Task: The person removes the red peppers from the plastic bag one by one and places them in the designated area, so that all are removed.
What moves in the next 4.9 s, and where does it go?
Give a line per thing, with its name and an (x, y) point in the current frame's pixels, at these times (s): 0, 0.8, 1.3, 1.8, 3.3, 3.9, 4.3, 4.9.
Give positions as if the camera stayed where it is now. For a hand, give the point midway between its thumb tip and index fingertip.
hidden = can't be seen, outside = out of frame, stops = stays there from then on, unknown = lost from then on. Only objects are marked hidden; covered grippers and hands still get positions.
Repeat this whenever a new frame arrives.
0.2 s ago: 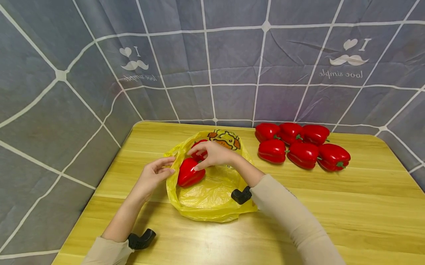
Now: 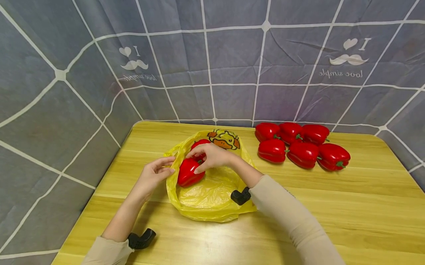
red bell pepper: (191, 173) (190, 173) (190, 175) (191, 176) (195, 174) (202, 172) (208, 170) (219, 166)
right hand: (188, 166) (189, 173) (190, 176) (191, 177) (196, 174) (203, 173) (211, 171) (223, 168)

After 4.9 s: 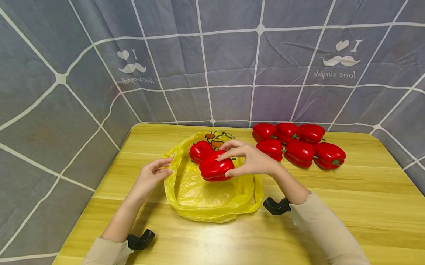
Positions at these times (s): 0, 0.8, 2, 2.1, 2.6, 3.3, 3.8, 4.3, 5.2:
red bell pepper: (216, 166) (236, 162) (263, 165) (265, 166) (273, 169) (277, 175) (279, 176) (278, 175) (276, 171)
right hand: (220, 168) (241, 165) (268, 167) (270, 168) (278, 171) (282, 176) (283, 176) (282, 175) (280, 170)

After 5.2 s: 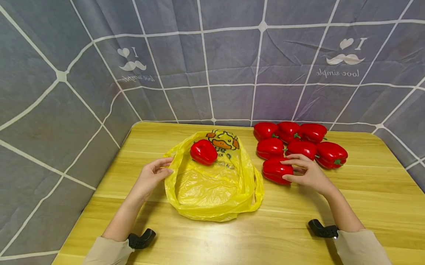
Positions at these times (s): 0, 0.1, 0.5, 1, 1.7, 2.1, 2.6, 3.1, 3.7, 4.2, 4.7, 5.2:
right hand: (281, 170) (281, 169) (280, 169) (281, 167) (272, 152) (253, 146) (228, 144) (210, 145) (200, 150) (199, 153) stops

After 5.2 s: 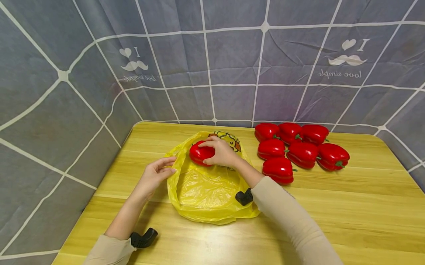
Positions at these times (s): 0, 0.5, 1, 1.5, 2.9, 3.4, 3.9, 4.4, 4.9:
red bell pepper: (203, 153) (201, 154) (203, 153) (203, 152) (225, 150) (247, 151) (271, 155) (292, 157) (305, 163)
right hand: (198, 154) (197, 155) (199, 154) (200, 153) (223, 152) (243, 153) (271, 157) (294, 160) (306, 166)

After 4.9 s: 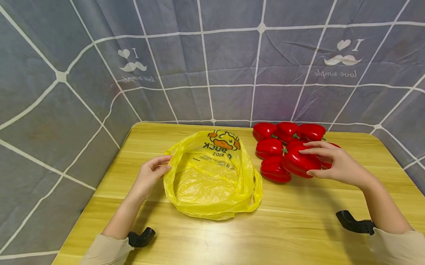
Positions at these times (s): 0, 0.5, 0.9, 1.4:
red bell pepper: (302, 161) (312, 166) (317, 170) (315, 174)
right hand: (303, 164) (315, 167) (319, 171) (316, 174)

